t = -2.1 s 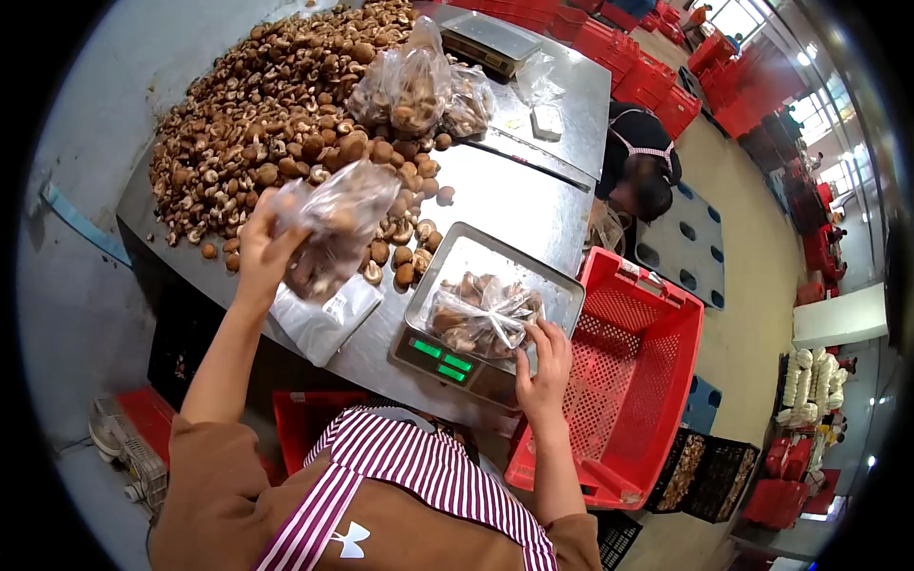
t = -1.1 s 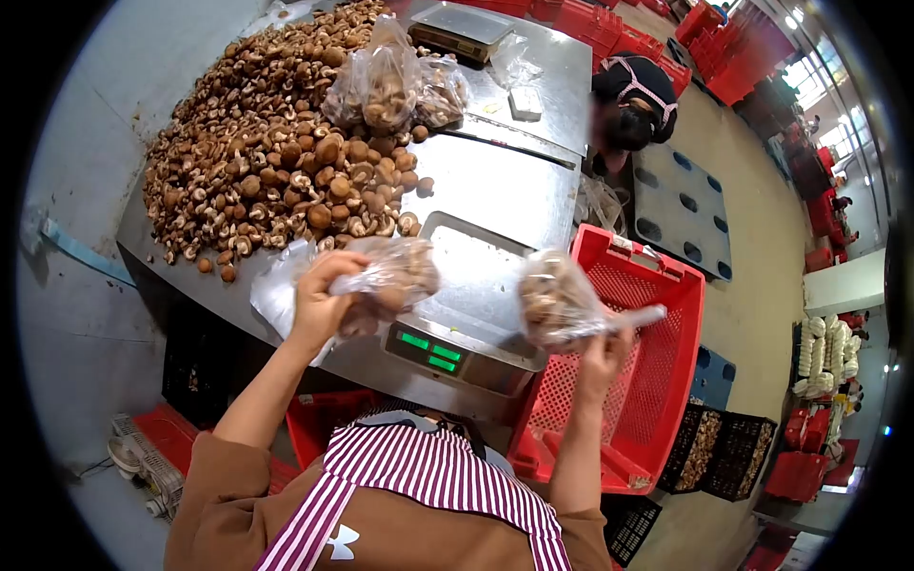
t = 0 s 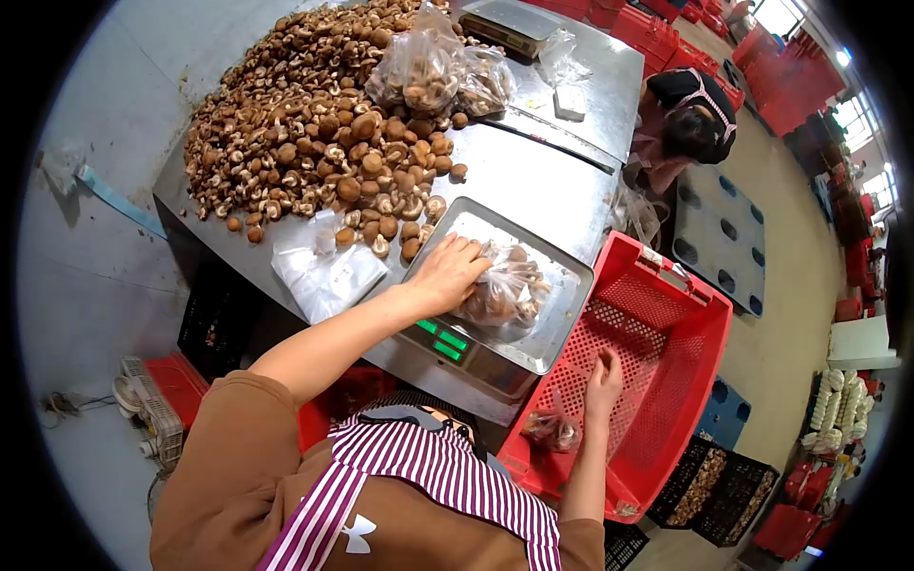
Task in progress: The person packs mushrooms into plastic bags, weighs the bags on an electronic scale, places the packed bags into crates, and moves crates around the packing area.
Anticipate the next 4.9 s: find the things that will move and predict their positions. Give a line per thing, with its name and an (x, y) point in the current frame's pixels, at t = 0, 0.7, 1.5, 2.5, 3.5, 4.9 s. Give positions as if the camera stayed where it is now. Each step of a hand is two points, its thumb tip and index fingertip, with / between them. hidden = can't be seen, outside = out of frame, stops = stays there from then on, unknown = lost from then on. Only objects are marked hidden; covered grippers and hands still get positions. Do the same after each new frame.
clear bag of mushrooms: (500, 290) (597, 394) (562, 404) hidden (555, 398) hidden
clear bag of mushrooms: (427, 71) (427, 71) (427, 71) (427, 71) (446, 66) (472, 260)
left hand: (471, 283)/(489, 263) (577, 371)/(603, 358) (468, 226)/(476, 215) (413, 242)/(423, 240) (455, 25)/(455, 30) (414, 210)/(431, 161)
right hand: (599, 362)/(604, 351) (624, 402)/(622, 386) (583, 394)/(583, 387) (578, 267)/(580, 259) (618, 396)/(619, 388) (481, 257)/(527, 214)

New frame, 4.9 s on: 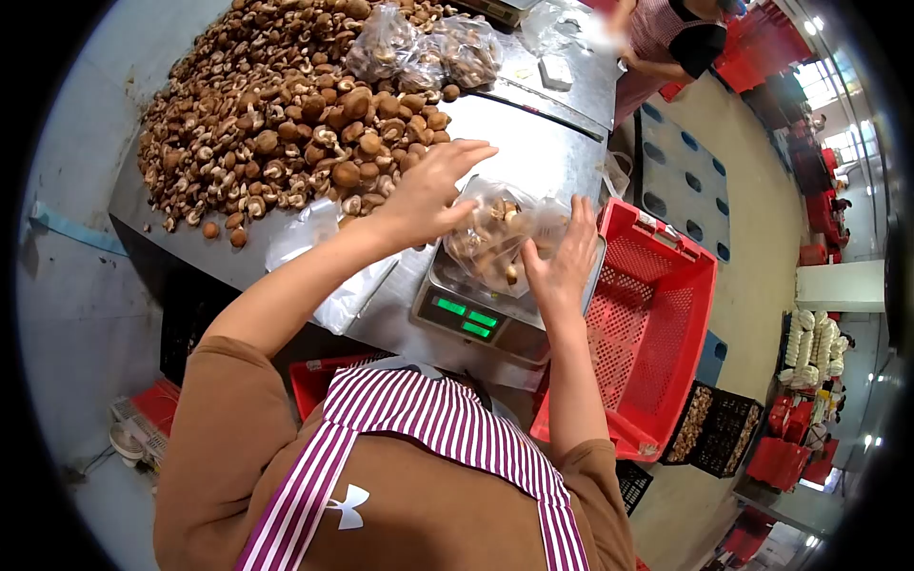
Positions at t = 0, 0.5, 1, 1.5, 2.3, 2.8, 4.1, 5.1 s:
clear bag of mushrooms: (497, 238) (513, 247) (500, 245) (511, 270) (522, 260) (522, 269) (518, 259) (512, 252)
left hand: (474, 201)/(496, 150) (469, 211)/(478, 205) (411, 207)/(430, 201) (429, 266)/(448, 221) (454, 236)/(470, 193) (443, 243)/(461, 206) (424, 244)/(432, 214) (446, 238)/(450, 235)
right hand: (531, 240)/(580, 199) (589, 267)/(596, 251) (496, 246)/(505, 211) (539, 263)/(542, 247) (528, 284)/(526, 251) (538, 260)/(536, 241) (519, 229)/(518, 222) (511, 222)/(520, 210)

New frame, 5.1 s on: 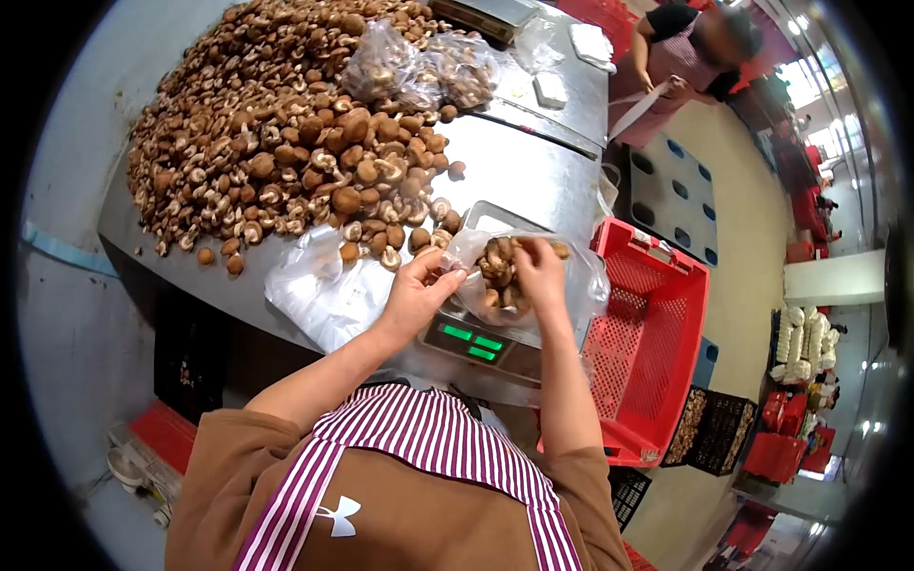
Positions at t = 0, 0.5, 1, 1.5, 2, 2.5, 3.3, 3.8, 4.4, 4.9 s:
clear bag of mushrooms: (514, 276) (511, 276) (507, 276) (525, 278) (516, 276) (520, 283) (570, 297) (665, 341) (591, 342) (592, 348)
brown mushroom: hidden (518, 255) (476, 119) hidden hidden hidden hidden hidden hidden hidden
left hand: (461, 274)/(465, 270) (467, 276)/(470, 276) (471, 290)/(472, 274) (504, 272)/(508, 263) (560, 302)/(566, 307) (506, 229)/(496, 230) (554, 224)/(550, 219) (655, 372)/(665, 346) (533, 278)/(538, 268) (386, 39)/(370, 41)
right hand: (518, 251)/(526, 238) (516, 251)/(525, 236) (540, 174)/(551, 144) (591, 274)/(603, 271) (573, 285)/(555, 270) (519, 333)/(527, 330) (540, 345)/(546, 335) (662, 335)/(653, 322) (584, 347)/(588, 335) (601, 360)/(604, 354)

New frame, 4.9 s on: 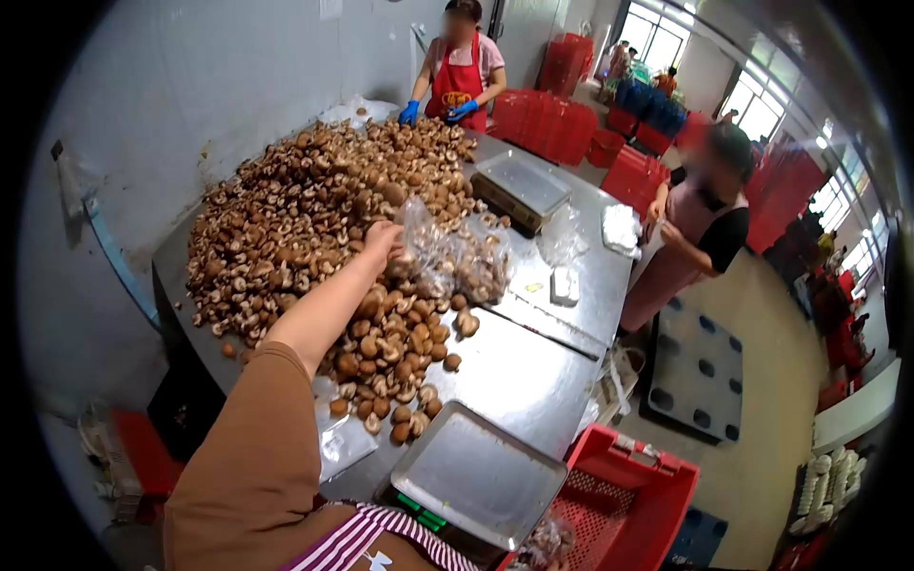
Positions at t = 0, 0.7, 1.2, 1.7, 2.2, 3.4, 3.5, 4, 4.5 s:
clear bag of mushrooms: (416, 246) (417, 247) (482, 370) (481, 479) (474, 477) (469, 480) (471, 483) (461, 480) (456, 474)
left hand: (403, 230)/(394, 225) (419, 207)/(421, 214) (468, 319)/(476, 317) (466, 474)/(472, 471) (437, 468)/(444, 447) (413, 466)/(421, 465) (418, 480)/(432, 475) (402, 492)/(420, 480) (398, 475)/(411, 469)
right hand: (561, 550)/(566, 544) (570, 561)/(573, 558) (590, 533)/(591, 523) (557, 552)/(559, 542) (515, 515)/(533, 504) (520, 520)/(528, 514) (516, 524)/(525, 517) (468, 508)/(467, 493) (433, 443)/(447, 421)

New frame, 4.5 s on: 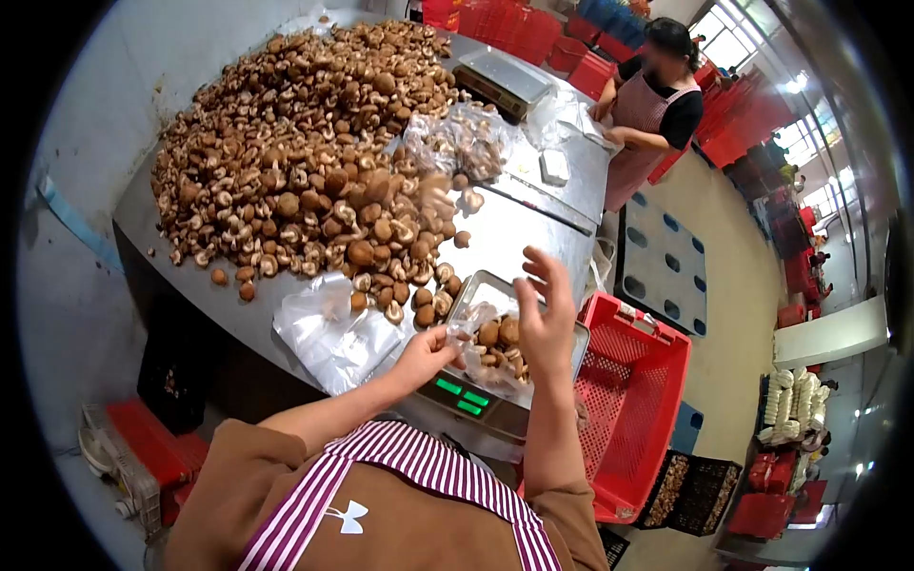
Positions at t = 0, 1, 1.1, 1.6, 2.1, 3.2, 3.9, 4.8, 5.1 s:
clear bag of mushrooms: (493, 347) (526, 366) (523, 367) (497, 349) (506, 366) (604, 393) (572, 375) (579, 380) (579, 380)
left hand: (458, 347)/(468, 338) (535, 357)/(541, 361) (530, 352)/(532, 355) (487, 301)/(486, 307) (512, 323)/(512, 328) (553, 343)/(556, 334) (488, 255)/(490, 252) (516, 143)/(502, 121) (499, 154)/(489, 145)
right hand: (522, 285)/(533, 259) (553, 340)/(539, 333) (543, 339)/(534, 334) (515, 375)/(515, 370) (525, 342)/(516, 339) (623, 383)/(621, 382) (576, 359)/(582, 361) (575, 395)/(583, 388) (584, 401)/(589, 395)

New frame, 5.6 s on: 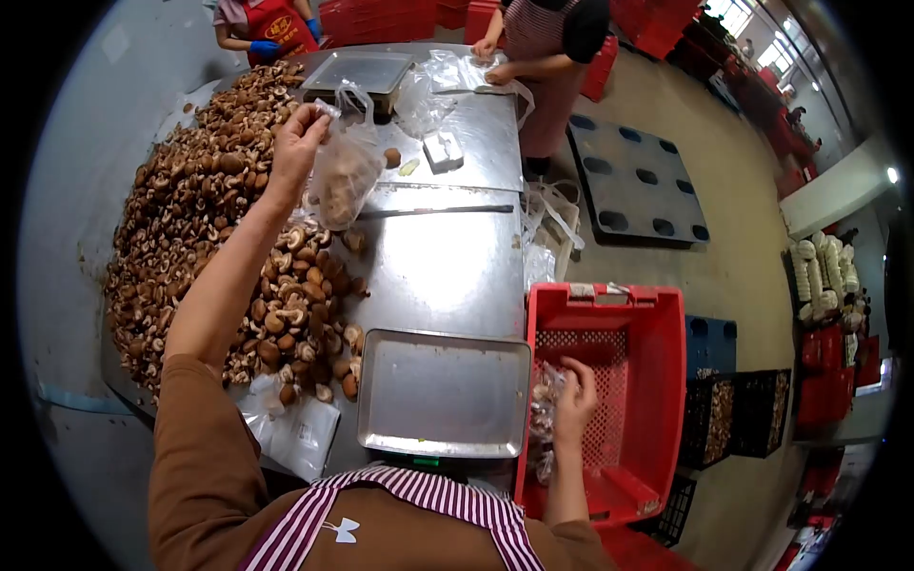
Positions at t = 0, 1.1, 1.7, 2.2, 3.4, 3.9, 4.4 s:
clear bag of mushrooms: (344, 171) (413, 453) (428, 438) (429, 443) (415, 446) (420, 440) (416, 477)
brown mushroom: hidden hidden hidden (437, 419) (295, 346) hidden hidden
left hand: (325, 117)/(333, 119) (318, 431)/(327, 424) (410, 436)/(415, 424) (436, 429)/(444, 398) (279, 318)/(272, 292) (297, 397)/(291, 358) (375, 456)/(390, 455)
right hand: (569, 375)/(567, 364) (511, 424)/(526, 400) (489, 398)/(498, 383) (469, 454)/(472, 449) (505, 454)/(515, 430) (500, 452)/(520, 428) (466, 455)/(458, 443)

